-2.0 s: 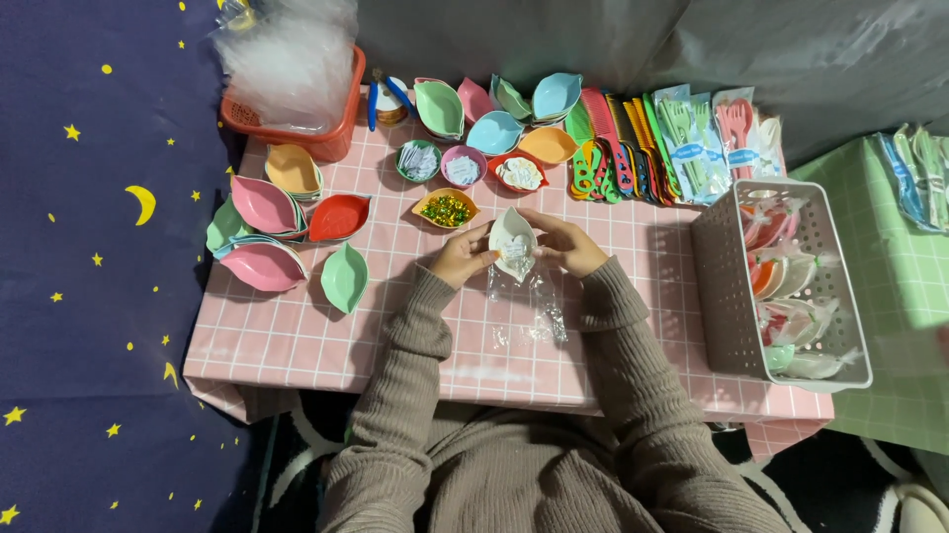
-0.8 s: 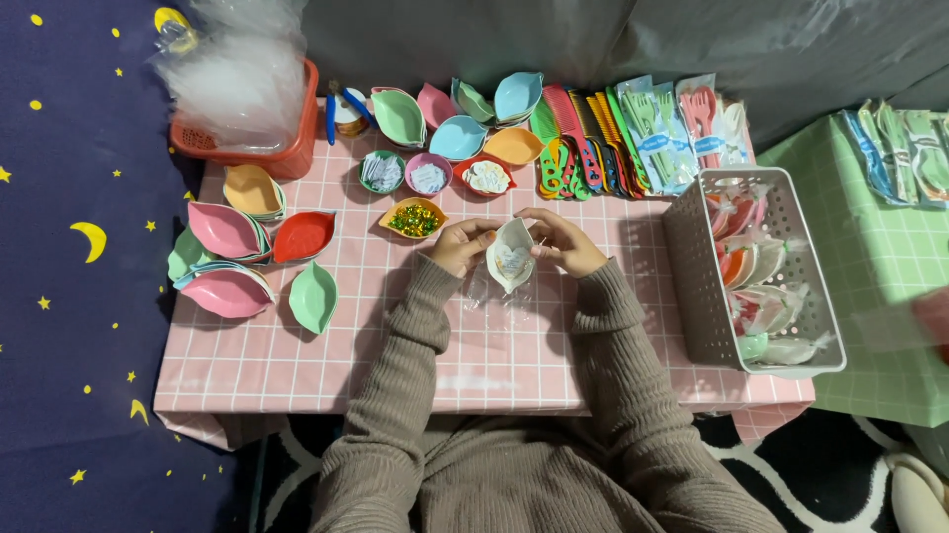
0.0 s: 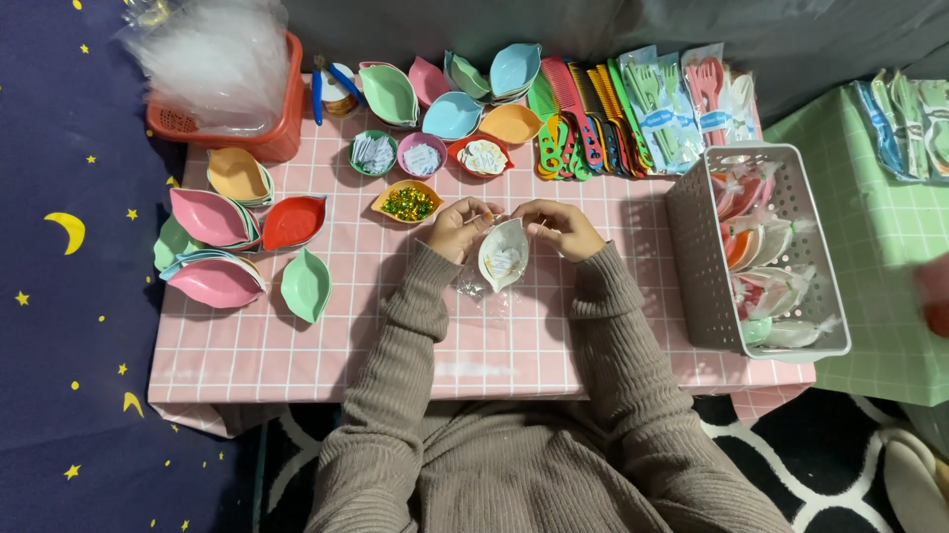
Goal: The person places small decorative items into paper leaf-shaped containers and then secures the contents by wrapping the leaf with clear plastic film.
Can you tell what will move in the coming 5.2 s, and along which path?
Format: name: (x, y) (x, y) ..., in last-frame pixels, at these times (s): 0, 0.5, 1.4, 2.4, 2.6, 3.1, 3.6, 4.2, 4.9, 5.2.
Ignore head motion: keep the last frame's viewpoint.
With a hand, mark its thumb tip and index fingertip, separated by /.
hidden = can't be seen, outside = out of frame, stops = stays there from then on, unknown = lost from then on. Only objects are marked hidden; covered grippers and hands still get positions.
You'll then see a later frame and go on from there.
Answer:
white leaf-shaped dish: (503, 255) (499, 268) (493, 276) (504, 269) (506, 269) (507, 249) (508, 249) (507, 250) (510, 252) (507, 262)
clear plastic bag: (494, 266) (492, 273) (488, 273) (503, 263) (504, 263) (507, 245) (508, 243) (507, 244) (510, 248) (507, 256)
left hand: (494, 211)/(490, 210) (496, 212)/(492, 211) (497, 212)/(492, 210) (510, 223)/(506, 204) (510, 221)/(514, 209) (490, 207)/(500, 202) (509, 216)/(494, 194) (505, 214)/(499, 202) (507, 217)/(502, 207) (511, 217)/(508, 214)
right hand: (519, 226)/(510, 212) (513, 235)/(513, 230) (509, 233)/(513, 230) (517, 220)/(522, 218) (515, 219)/(522, 213) (536, 198)/(544, 168) (510, 221)/(512, 201) (519, 206)/(518, 204) (518, 205)/(509, 212) (516, 213)/(510, 223)

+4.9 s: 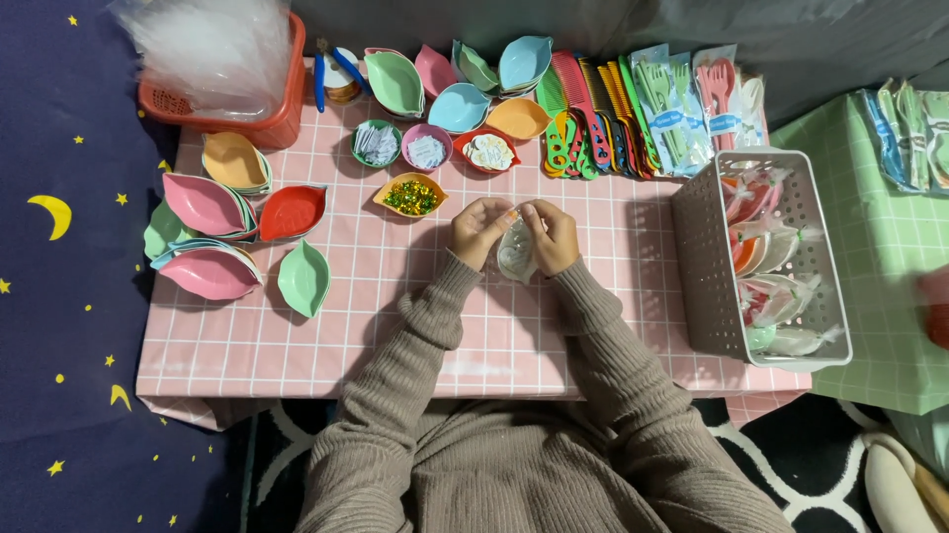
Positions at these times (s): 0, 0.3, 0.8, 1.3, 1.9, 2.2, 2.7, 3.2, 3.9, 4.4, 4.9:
white leaf-shaped dish: (516, 250) (512, 260) (507, 266) (513, 265) (515, 271) (517, 268) (516, 270) stops
clear plastic bag: (516, 246) (512, 254) (506, 260) (511, 261) (513, 266) (516, 264) (515, 265) stops
right hand: (525, 202)/(516, 209) (523, 210)/(516, 220) (504, 224)/(502, 227) (521, 221)/(517, 219) (508, 228)/(509, 230) (520, 221)/(518, 227) (505, 224)/(504, 228) (508, 226)/(506, 227) (493, 241)/(500, 232) (505, 228)/(505, 230) (499, 236)/(499, 228)

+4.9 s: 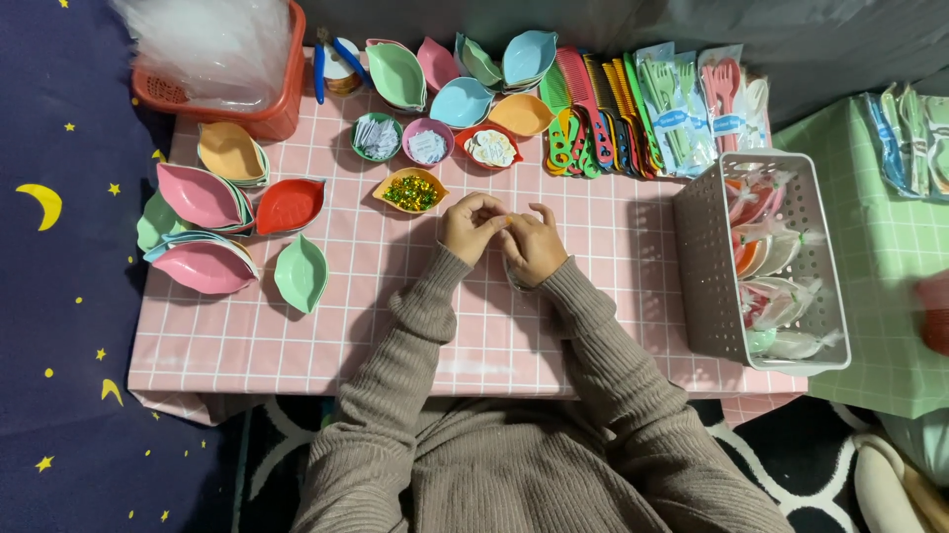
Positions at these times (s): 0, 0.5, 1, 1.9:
left hand: (508, 217)/(507, 210) (446, 179)/(445, 184) (394, 175)/(395, 178) (401, 179)/(399, 182)
right hand: (500, 234)/(500, 225) (513, 224)/(514, 222) stops

